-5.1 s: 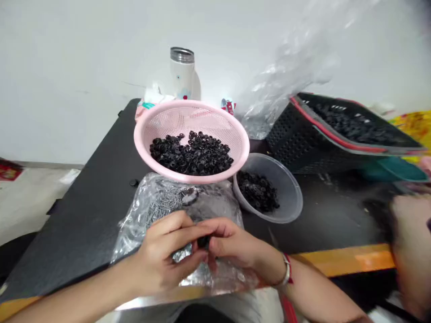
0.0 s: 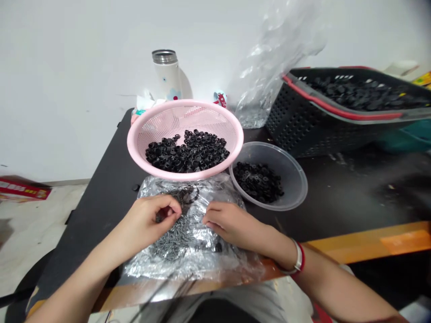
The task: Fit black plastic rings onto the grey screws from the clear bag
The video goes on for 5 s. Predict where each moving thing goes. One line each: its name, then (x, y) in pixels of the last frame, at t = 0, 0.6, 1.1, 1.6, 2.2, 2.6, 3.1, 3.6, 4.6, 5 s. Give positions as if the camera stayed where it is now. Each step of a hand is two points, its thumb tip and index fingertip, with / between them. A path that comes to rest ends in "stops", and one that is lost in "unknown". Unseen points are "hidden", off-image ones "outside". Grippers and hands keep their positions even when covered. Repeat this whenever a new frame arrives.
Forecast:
small black plastic ring: hidden (202, 217) (204, 214) (199, 220) (200, 224) (200, 229) (201, 233) (201, 234) (200, 237) (201, 237)
grey screw: hidden (195, 216) (195, 216) (195, 218) (196, 224) (197, 228) (198, 232) (198, 233) (195, 230) (195, 237)
handful of black plastic rings: (160, 215) hidden hidden (171, 229) (173, 232) (173, 235) (175, 239) (175, 239) (172, 235) (175, 240)
left hand: (176, 213)/(178, 218) (193, 219)/(194, 214) (192, 216)/(193, 217) (192, 220)/(193, 216) (191, 224)/(194, 220) (193, 226)/(195, 223) (193, 231)/(196, 230) (194, 231)/(197, 231) (193, 235)/(200, 225) (198, 241)/(205, 239)
right hand: (209, 220)/(205, 227) (199, 223)/(200, 214) (205, 215)/(200, 209) (201, 219)/(200, 216) (199, 231)/(200, 221) (197, 236)/(200, 225) (198, 240)/(202, 230) (198, 241)/(203, 230) (200, 242)/(199, 238) (200, 244)/(199, 242)

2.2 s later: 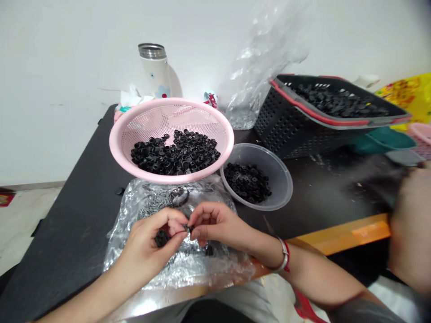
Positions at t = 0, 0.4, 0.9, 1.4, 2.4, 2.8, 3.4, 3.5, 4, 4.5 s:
small black plastic ring: (191, 229) (191, 233) (192, 237) (192, 238) (191, 242) (191, 242) (190, 243) (190, 243) (190, 232) (192, 230)
grey screw: (187, 228) (187, 232) (188, 236) (189, 238) (185, 235) (185, 242) (185, 239) (185, 238) (186, 235) (188, 230)
handful of black plastic rings: (161, 239) (162, 241) (163, 246) (164, 246) (161, 242) (164, 247) (163, 249) (164, 249) (161, 240) (160, 234)
left hand: (181, 229)/(184, 225) (182, 231)/(186, 228) (183, 235)/(186, 235) (184, 235)/(187, 236) (183, 240)/(190, 229) (189, 245)/(195, 243) (188, 243)/(195, 246) (188, 243)/(196, 246) (184, 230)/(185, 229) (186, 228)/(181, 235)
right hand: (189, 236)/(190, 225) (188, 241)/(191, 229) (188, 246)/(193, 234) (188, 247)/(193, 234) (190, 248)/(189, 242) (190, 250)/(189, 247) (187, 248)/(189, 247) (187, 249)/(189, 247) (193, 237)/(187, 232) (191, 240)/(190, 227)

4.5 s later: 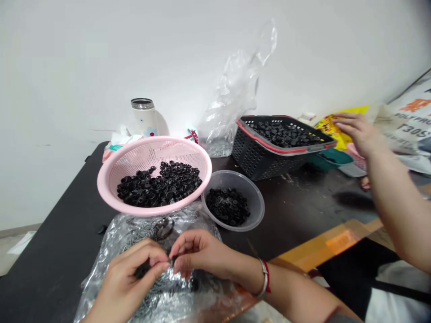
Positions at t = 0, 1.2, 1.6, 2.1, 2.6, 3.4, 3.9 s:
small black plastic ring: (174, 259) (175, 259) (179, 242) (182, 244) (184, 247) (178, 249) (179, 249)
wide black plastic ring: hidden hidden hidden hidden (164, 230) (172, 250) (174, 250)
left hand: (169, 259)/(164, 268) (168, 261)/(167, 272) (133, 236)/(137, 225) (169, 193)/(175, 191) (165, 230)/(169, 219) (170, 251)/(173, 241) (171, 251)/(175, 241)
right hand: (172, 269)/(172, 257) (171, 268)/(171, 259) (175, 249)/(173, 244) (182, 245)/(179, 242) (181, 256)/(182, 246) (178, 254)/(175, 249) (175, 255)/(177, 248)

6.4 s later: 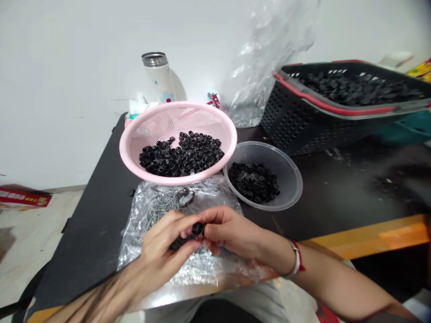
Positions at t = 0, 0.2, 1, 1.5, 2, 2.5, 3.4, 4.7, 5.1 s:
small black plastic ring: (201, 230) (202, 231) (194, 239) (213, 199) stops
handful of black plastic rings: (176, 243) (175, 243) hidden hidden hidden hidden (166, 222) (171, 233) hidden
wide black plastic ring: (197, 230) (198, 231) (194, 239) (213, 199) stops
small black plastic ring: hidden hidden hidden hidden hidden hidden (202, 223) (194, 229) (197, 226)
left hand: (195, 236)/(201, 216) (194, 234)/(200, 219) (189, 240)/(198, 228) (170, 203)/(177, 202) (188, 220)/(184, 217) (186, 220)/(189, 219) (183, 218)/(189, 209) (186, 226)/(196, 215) (175, 199)/(181, 192)
right hand: (204, 233)/(191, 234) (205, 233)/(190, 235) (195, 240)/(192, 243) (219, 202)/(208, 197) (240, 176)/(234, 168) (249, 187)/(247, 189) (197, 236)/(204, 220) (190, 235)/(193, 227) (194, 230)/(197, 222)

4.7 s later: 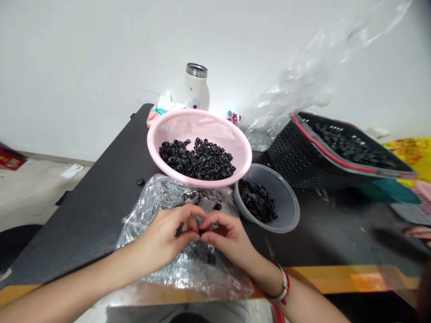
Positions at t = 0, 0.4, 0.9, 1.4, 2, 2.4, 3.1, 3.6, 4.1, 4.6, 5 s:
small black plastic ring: (202, 232) (207, 229) (206, 231) (211, 232) (213, 223) (209, 229) (207, 231) (207, 228) (206, 227) (208, 237) (206, 244)
wide black plastic ring: hidden hidden hidden (206, 204) (201, 222) (203, 227) (204, 229) (203, 226) (203, 227) (205, 236) (205, 244)
left hand: (194, 228)/(206, 219) (197, 199)/(201, 194) (220, 174)/(233, 182) (206, 201)/(212, 193) (201, 225)/(202, 213) (204, 231)/(204, 218) (206, 234)/(204, 221) (204, 232)/(202, 221) (206, 234)/(204, 223) (206, 236)/(214, 229) (209, 241)/(220, 236)
right hand: (199, 237)/(201, 230) (207, 233)/(206, 226) (207, 234)/(206, 227) (213, 233)/(210, 227) (212, 230)/(213, 222) (207, 235)/(209, 230) (204, 237)/(207, 231) (205, 235)/(208, 230) (204, 234)/(211, 226) (205, 248)/(200, 238) (203, 251)/(204, 251)

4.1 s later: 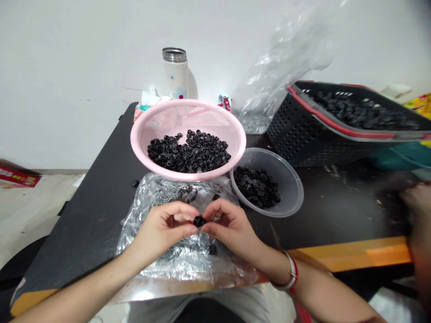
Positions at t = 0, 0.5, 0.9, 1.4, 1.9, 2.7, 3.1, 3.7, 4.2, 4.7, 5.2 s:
handful of black plastic rings: hidden (180, 229) hidden hidden hidden hidden (171, 213) (166, 216) (171, 227) (171, 224) hidden
small black plastic ring: (201, 221) (203, 230) (202, 237) (209, 219) (214, 205) stops
wide black plastic ring: (198, 221) (200, 229) (200, 237) (208, 219) (214, 205) stops
small black plastic ring: hidden hidden hidden hidden hidden hidden hidden (217, 215) (202, 226) (198, 220) hidden
left hand: (201, 228)/(199, 217) (201, 230)/(208, 222) (204, 235)/(213, 229) (180, 201)/(189, 200) (181, 204)/(184, 203) (182, 207)/(185, 212) (185, 210)/(189, 213) (186, 212)/(191, 202) (189, 221)/(197, 208) (190, 215)/(199, 216) (185, 201)/(187, 199)
right hand: (198, 228)/(205, 219) (198, 242)/(193, 233) (195, 246)/(198, 246) (219, 209)/(203, 202) (242, 195)/(227, 187) (255, 184)/(249, 182) (248, 186)/(252, 185) (210, 221)/(216, 215) (191, 240)/(202, 226) (196, 223)/(203, 219) (193, 232)/(185, 223)

